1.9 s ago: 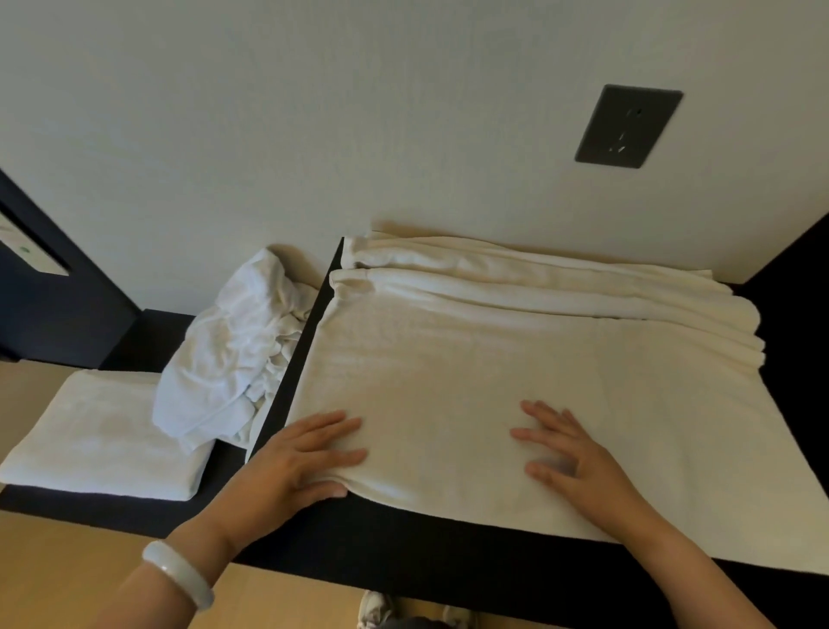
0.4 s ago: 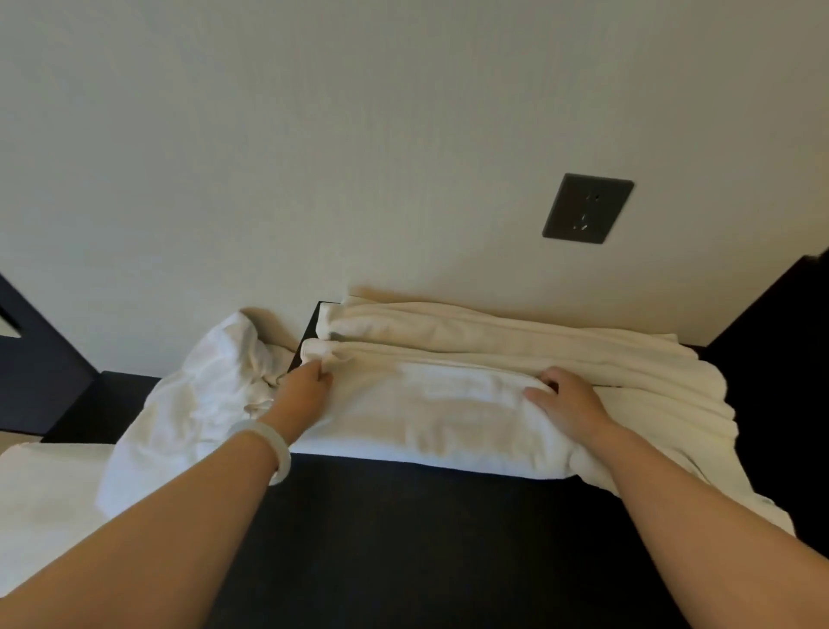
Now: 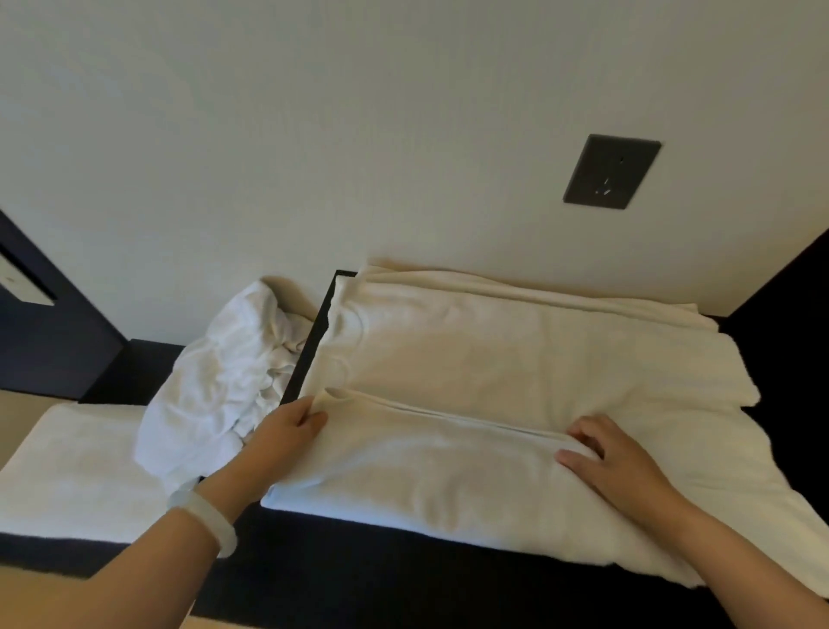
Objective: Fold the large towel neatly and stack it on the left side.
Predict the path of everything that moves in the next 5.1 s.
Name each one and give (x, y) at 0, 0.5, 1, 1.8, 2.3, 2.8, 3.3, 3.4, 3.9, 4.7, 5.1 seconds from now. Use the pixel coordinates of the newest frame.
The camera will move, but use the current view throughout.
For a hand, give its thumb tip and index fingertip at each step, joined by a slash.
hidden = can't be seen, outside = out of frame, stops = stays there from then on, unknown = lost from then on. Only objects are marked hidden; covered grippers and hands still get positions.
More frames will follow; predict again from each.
large white towel: (531, 409) (516, 433) (529, 402) (514, 439) (514, 437) (506, 435) (497, 404) (490, 390) (488, 373) (480, 383) (485, 388)
left hand: (323, 408)/(332, 417) (289, 430)/(310, 434) (384, 359)/(379, 332) (361, 450)/(358, 406) (333, 388)/(331, 379) (322, 401)/(326, 383) (315, 326)/(298, 316) (319, 288)/(312, 275) (329, 295)/(330, 306) (344, 285)/(341, 292) (348, 291)/(338, 279)
right hand: (556, 457)/(566, 454) (657, 506)/(681, 500) (509, 356)/(513, 324) (520, 447)/(519, 412) (541, 425)/(550, 414) (566, 437)/(570, 421) (637, 379)/(612, 354) (602, 317)/(591, 303) (547, 324)/(560, 324) (541, 300)/(554, 310) (466, 322)/(466, 305)

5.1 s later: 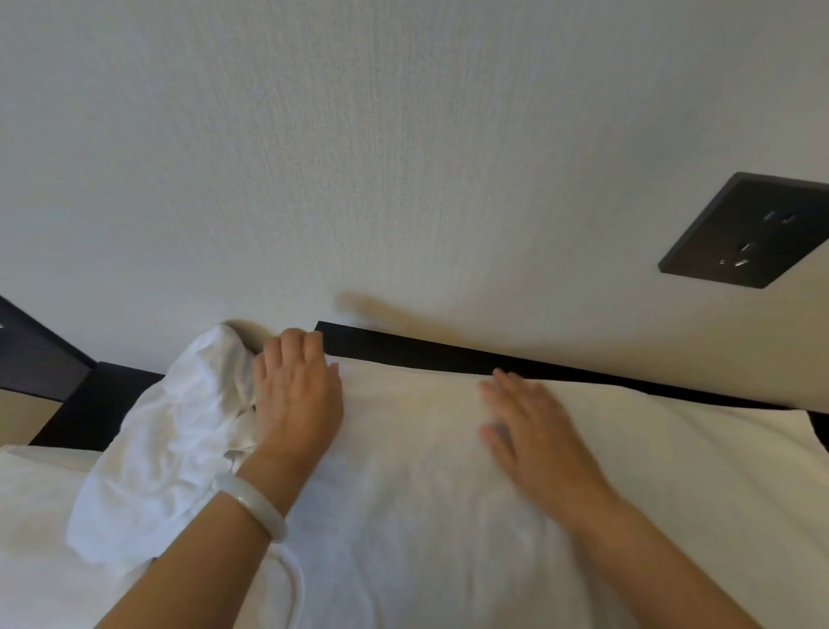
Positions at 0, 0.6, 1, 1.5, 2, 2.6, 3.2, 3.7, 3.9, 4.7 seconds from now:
large white towel: (531, 512) (531, 512) (454, 488) (436, 484) (463, 489) stops
left hand: (326, 365)/(313, 347) (334, 448)/(313, 419) (254, 510)/(254, 500) (228, 528)/(227, 557) (296, 582)/(281, 516) (299, 529)/(274, 474) outside/(240, 572) outside/(286, 547) (363, 628)/(356, 539) outside/(608, 610)
right hand: (489, 422)/(490, 387) (377, 444)/(378, 399) (316, 361)/(303, 331) (313, 368)/(313, 360) (274, 435)/(291, 375) (286, 413)/(289, 372) (275, 440)/(294, 384) outside/(563, 573) outside/(504, 570) outside

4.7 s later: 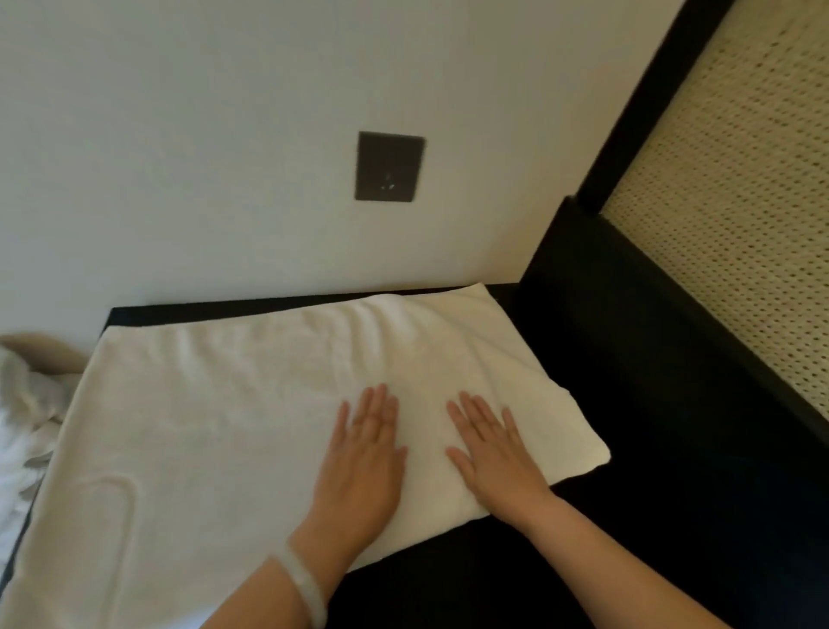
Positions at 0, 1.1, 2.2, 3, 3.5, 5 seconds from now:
large white towel: (298, 434) (322, 421) (309, 421) (309, 421) (314, 412) (283, 446)
left hand: (394, 447)/(380, 414) (398, 434)/(384, 395) (405, 435)/(387, 397) (368, 371)/(350, 353) (366, 373)/(350, 351) (372, 378)/(375, 372)
right hand: (454, 446)/(452, 396) (559, 467)/(553, 452) (512, 393)/(512, 359) (466, 314)/(487, 301) (469, 299)/(479, 296) (416, 383)/(419, 379)

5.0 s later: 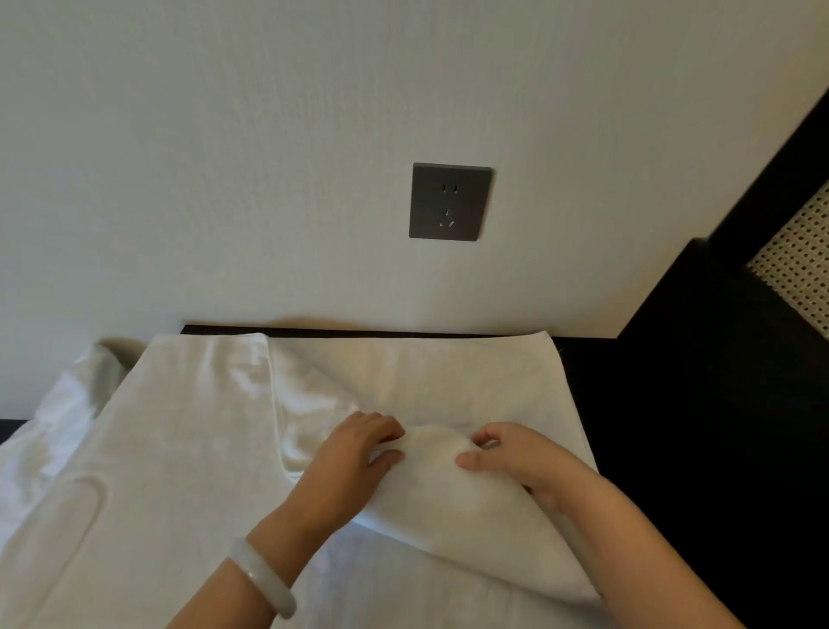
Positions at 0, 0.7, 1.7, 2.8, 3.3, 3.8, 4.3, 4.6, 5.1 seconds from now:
large white towel: (317, 486) (353, 449) (359, 462) (366, 481) stops
left hand: (403, 447)/(406, 441) (421, 405)/(402, 393) (415, 399)/(405, 361) (503, 560)/(502, 507) (471, 460)/(468, 430) (439, 411)/(432, 384) (322, 417)/(316, 386) (303, 392)/(300, 351) (224, 356)/(206, 335)
right hand: (456, 460)/(462, 454) (541, 344)/(546, 346) (572, 445)/(586, 458) (554, 538)/(553, 493) (509, 437)/(497, 390) (488, 394)/(488, 361) (371, 439)/(368, 403) (342, 418)/(350, 391) (336, 418)/(350, 385)

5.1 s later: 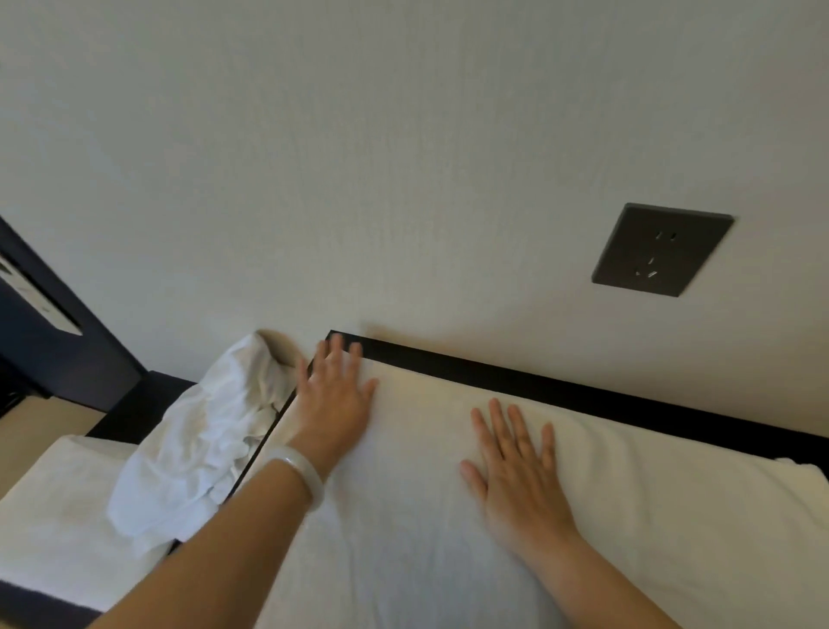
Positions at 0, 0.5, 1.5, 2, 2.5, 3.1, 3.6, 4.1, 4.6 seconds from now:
large white towel: (518, 519) (518, 519) (518, 519) (518, 519) (518, 519) (518, 519) (472, 559) (469, 592) (417, 559)
left hand: (368, 372)/(351, 346) (475, 443)/(461, 396) (565, 494)/(557, 447) outside/(628, 564) outside/(618, 587) outside/(567, 583) (537, 619)/(536, 546) (541, 624)/(540, 551) outside/(508, 578)
right hand: (469, 460)/(482, 425) (608, 462)/(617, 408) (761, 488)/(799, 451) outside outside outside outside outside (575, 612)/(562, 591)

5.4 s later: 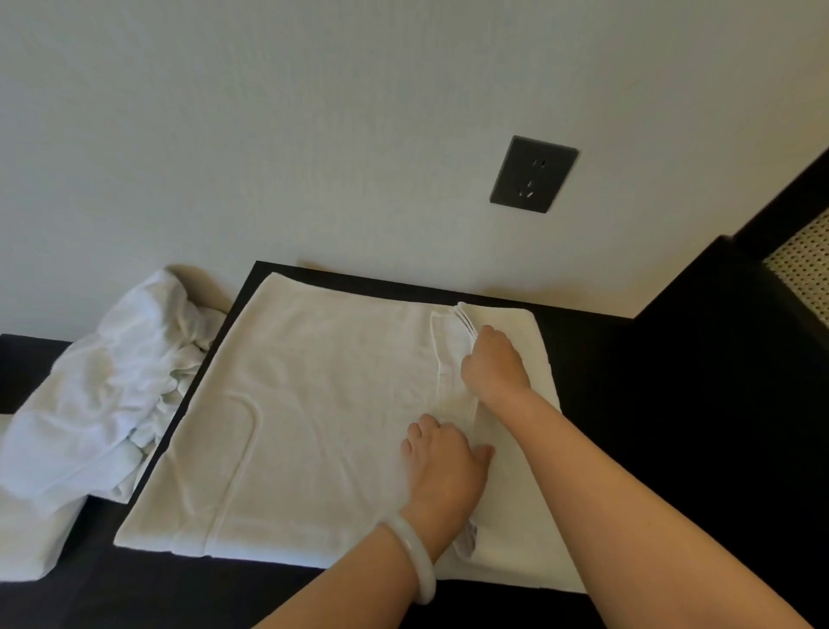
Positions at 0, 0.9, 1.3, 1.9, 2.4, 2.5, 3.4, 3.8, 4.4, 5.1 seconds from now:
left hand: (484, 438)/(461, 445) (432, 432)/(425, 442) (429, 441)/(419, 442) (416, 446)/(410, 420) (450, 466)/(444, 420) (448, 469)/(445, 426) (423, 471)/(434, 418) (431, 484)/(428, 436) (460, 415)/(450, 368) (476, 380)/(458, 350)
right hand: (473, 353)/(477, 341) (444, 323)/(450, 301) (430, 331)/(436, 314) (481, 393)/(497, 356) (497, 451)/(502, 413) (528, 471)/(524, 438) (560, 589)/(565, 543) (499, 477)/(507, 428) (480, 442)/(492, 396) (480, 351)/(496, 316)

